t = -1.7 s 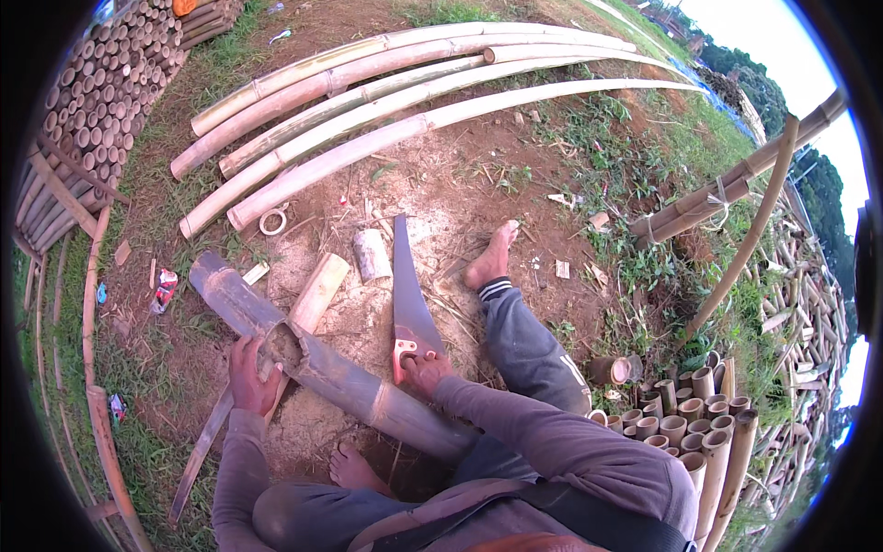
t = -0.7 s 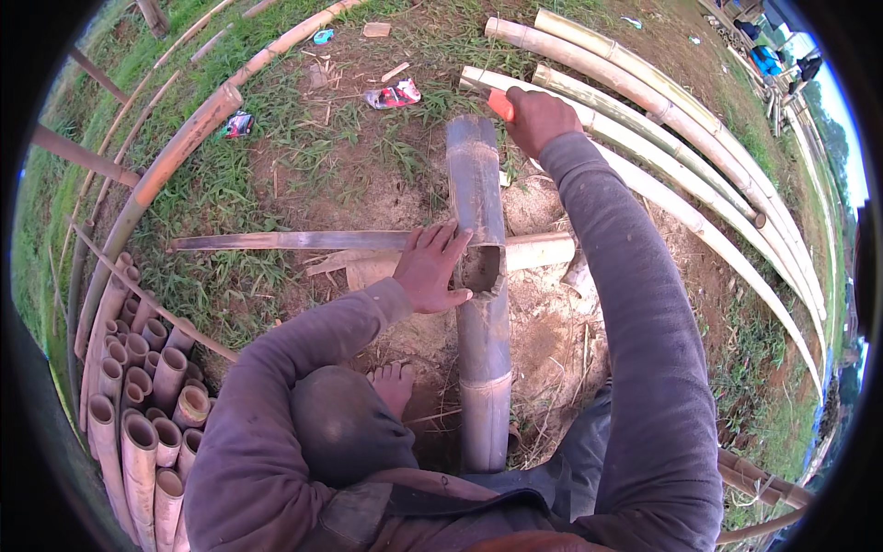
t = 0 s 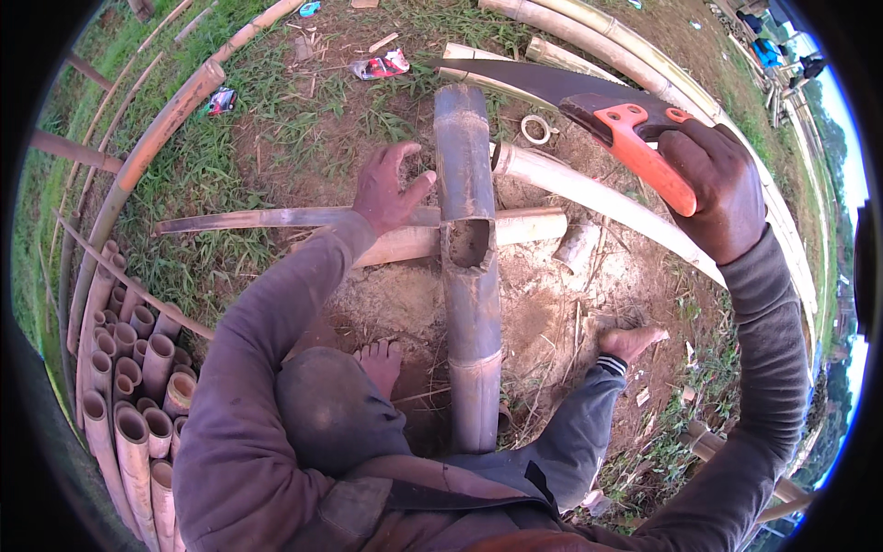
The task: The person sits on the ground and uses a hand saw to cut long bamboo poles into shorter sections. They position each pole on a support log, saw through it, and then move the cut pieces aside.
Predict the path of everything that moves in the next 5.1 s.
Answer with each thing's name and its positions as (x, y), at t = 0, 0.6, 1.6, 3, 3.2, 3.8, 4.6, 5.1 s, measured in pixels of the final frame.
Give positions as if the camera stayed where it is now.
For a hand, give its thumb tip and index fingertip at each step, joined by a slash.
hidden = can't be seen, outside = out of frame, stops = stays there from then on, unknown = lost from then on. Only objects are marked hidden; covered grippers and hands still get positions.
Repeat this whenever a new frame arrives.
hand saw with orange handle: (586, 103) (504, 414) (627, 400) (639, 406) stops
long green-streaked bamboo pole: (531, 95) (678, 241) (506, 203) (479, 220) (457, 212) (255, 271) (404, 271) (358, 283)
left hand: (426, 175)/(412, 143) (451, 179)/(444, 125) (113, 255)/(107, 219) (205, 275)/(204, 232) (205, 290)/(197, 249) (239, 258)/(243, 229) (196, 272)/(216, 267) (206, 264)/(215, 245)
right hand: (658, 171)/(658, 150) (574, 477)/(572, 471) (588, 409)/(598, 413) (539, 271)/(541, 272) (506, 259)/(512, 262) (578, 206)/(562, 210) (556, 241)/(581, 240) (572, 236)/(561, 235)

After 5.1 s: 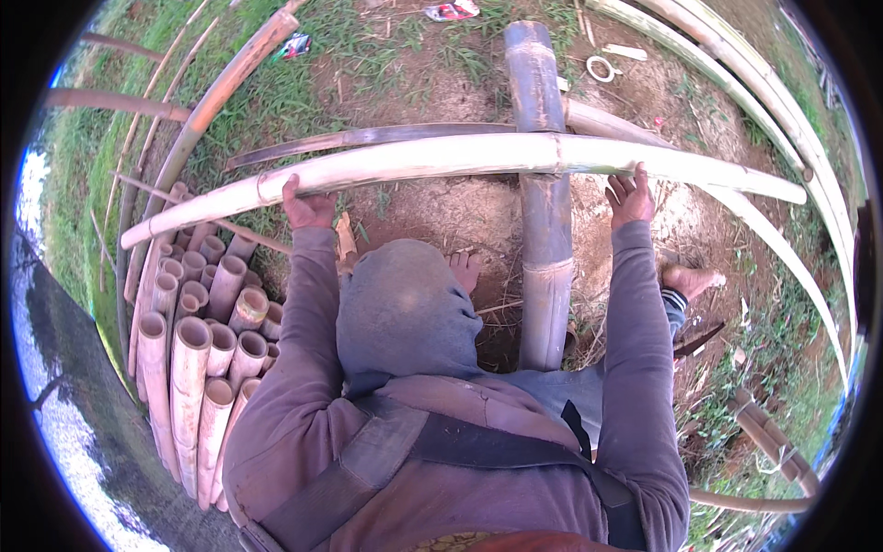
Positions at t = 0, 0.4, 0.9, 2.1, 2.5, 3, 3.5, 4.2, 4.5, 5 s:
long green-streaked bamboo pole: (462, 155) (416, 147) (415, 131) (387, 182) (380, 183) (388, 153) (382, 148) (363, 188) (361, 193) (353, 190)
thin bamboo measuring strip: (221, 222) (221, 222) (251, 221) (280, 167) (268, 161) (235, 121) (262, 139) (251, 257) (243, 257) (259, 251)
left hand: (293, 176)/(301, 164) (297, 167)/(308, 152) (304, 220)/(292, 238) (258, 203)/(285, 166) (261, 199)/(301, 162) (313, 155)/(350, 145) (309, 137)/(328, 152) (271, 183)/(286, 184) (253, 192)/(272, 179) (246, 193)/(256, 191)
right hand: (641, 164)/(630, 167) (617, 176)/(642, 138) (627, 179)/(642, 136) (452, 170)/(466, 161) (448, 166)/(451, 136) (526, 92)/(533, 76) (586, 181)/(594, 167) (553, 246)/(565, 232) (543, 244)/(558, 220) (515, 236)/(527, 211)

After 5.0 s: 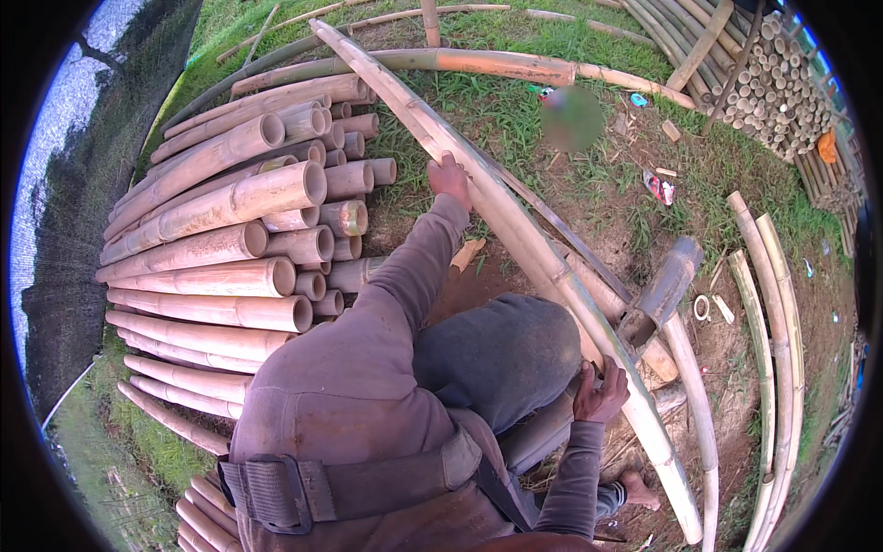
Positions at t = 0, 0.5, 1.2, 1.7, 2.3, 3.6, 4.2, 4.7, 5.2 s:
hand saw with orange handle: hidden hidden (625, 529) (595, 545) (653, 539) (609, 473) (611, 463) (618, 483) (616, 459)
long green-streaked bamboo pole: (524, 237) (532, 237) (585, 329) (635, 353) (635, 340) (638, 329) (637, 316) (648, 329) (641, 318)
thin bamboo measuring strip: (486, 210) (501, 202) (549, 273) (595, 283) (576, 249) (576, 236) (570, 223) (643, 298) (569, 214)
left hand: (444, 149)/(449, 156) (464, 157)/(443, 153) (528, 281)/(571, 267) (597, 328)/(635, 312) (605, 331)/(636, 316) (613, 323)/(642, 307) (616, 311)/(644, 293) stops
right hand: (586, 365)/(606, 356) (603, 360)/(622, 353) (620, 429)/(645, 433) (567, 532)/outside outside (547, 508)/(569, 508) (552, 498)/(569, 497) (543, 488)/(566, 490) (550, 494)/(566, 492)

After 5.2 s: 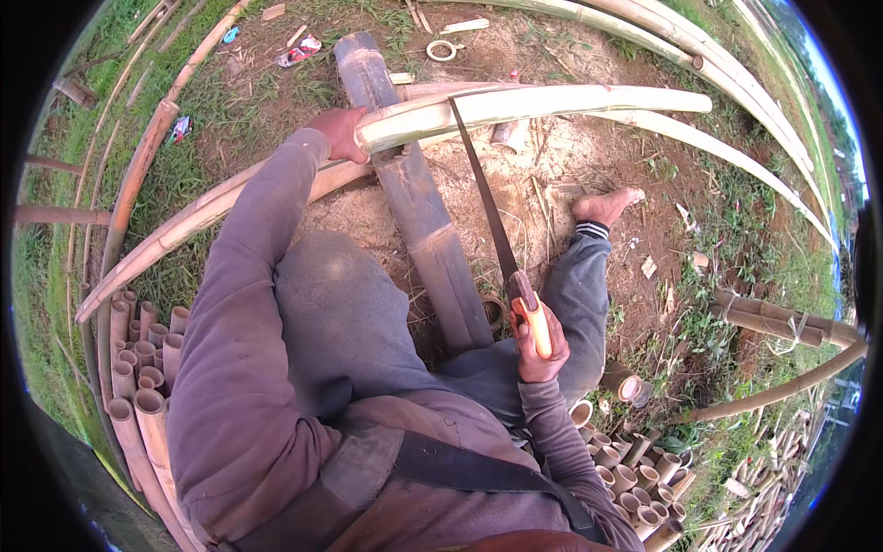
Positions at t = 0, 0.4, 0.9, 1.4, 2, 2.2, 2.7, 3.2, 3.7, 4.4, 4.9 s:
hand saw with orange handle: (501, 241) (504, 238) (530, 224) (485, 197) (481, 198) (476, 173) (457, 127) (461, 135) (419, 137) (412, 159) (429, 176)
long green-streaked bamboo pole: (393, 128) (392, 131) (381, 135) (387, 133) (385, 135) (388, 132) (389, 131) (391, 133) (359, 143) stops
thin bamboo measuring strip: (241, 179) (243, 180) (244, 164) (171, 181) stops
left hand: (359, 156)/(363, 116) (364, 161)/(370, 118) (345, 109)/(332, 99) (379, 164)/(359, 121) (379, 159)/(362, 120) (380, 160)/(364, 120) (383, 160)/(367, 121) (384, 160)/(370, 125) (334, 177)/(331, 138) stops
right hand: (520, 324)/(535, 300) (526, 321)/(541, 300) (549, 317)/(560, 293) (517, 279)/(536, 255) (515, 279)/(533, 257) (513, 247)/(530, 230) (499, 191)/(515, 175) (501, 199)/(516, 182) (469, 192)/(484, 180) (476, 213)/(480, 221) (488, 247)/(493, 248)

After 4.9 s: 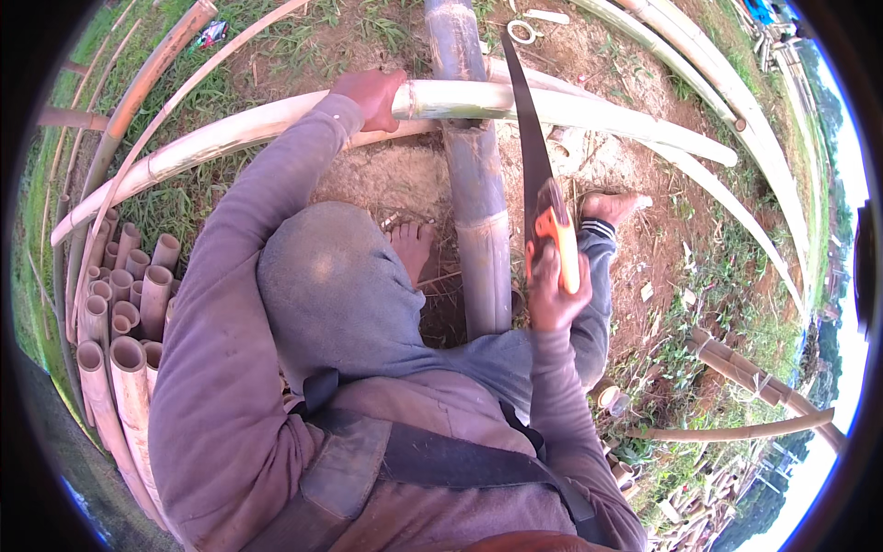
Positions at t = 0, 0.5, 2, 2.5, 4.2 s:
hand saw with orange handle: (537, 168) (537, 202) (539, 221) (536, 211) (528, 116)
right hand: (550, 246)/(552, 248) (549, 285)/(550, 283) (552, 305)/(554, 303) (548, 296)/(548, 295) (555, 187)/(557, 182)

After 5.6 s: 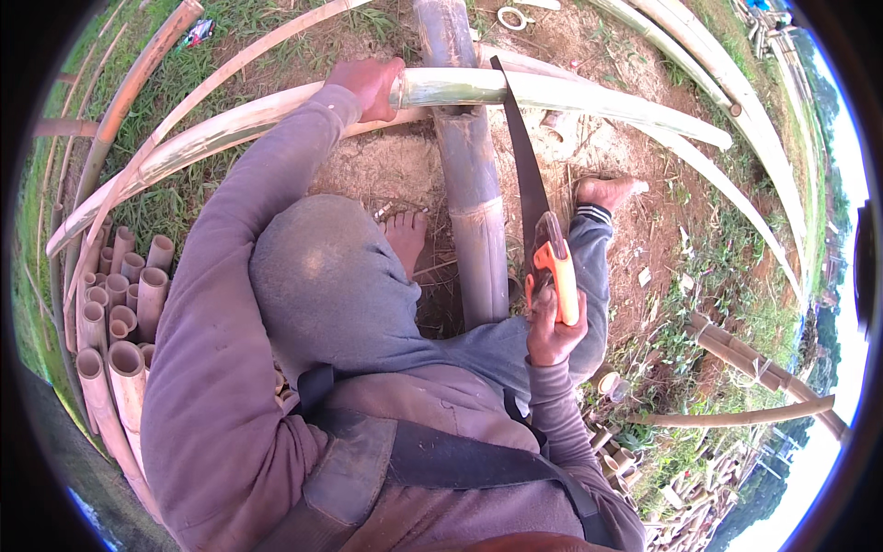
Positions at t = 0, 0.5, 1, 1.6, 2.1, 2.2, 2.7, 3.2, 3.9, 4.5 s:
hand saw with orange handle: (533, 197) (530, 191) (524, 171) (511, 111) (517, 178) (513, 105) (512, 125) (513, 140) (521, 146) (511, 142)
right hand: (550, 272)/(554, 267) (545, 268)/(548, 263) (540, 248)/(543, 247) (516, 176)/(520, 179) (528, 244)/(529, 247) (522, 173)/(526, 179) (512, 186)/(519, 190) (516, 202)/(521, 209) (519, 218)/(525, 225) (505, 198)/(512, 204)

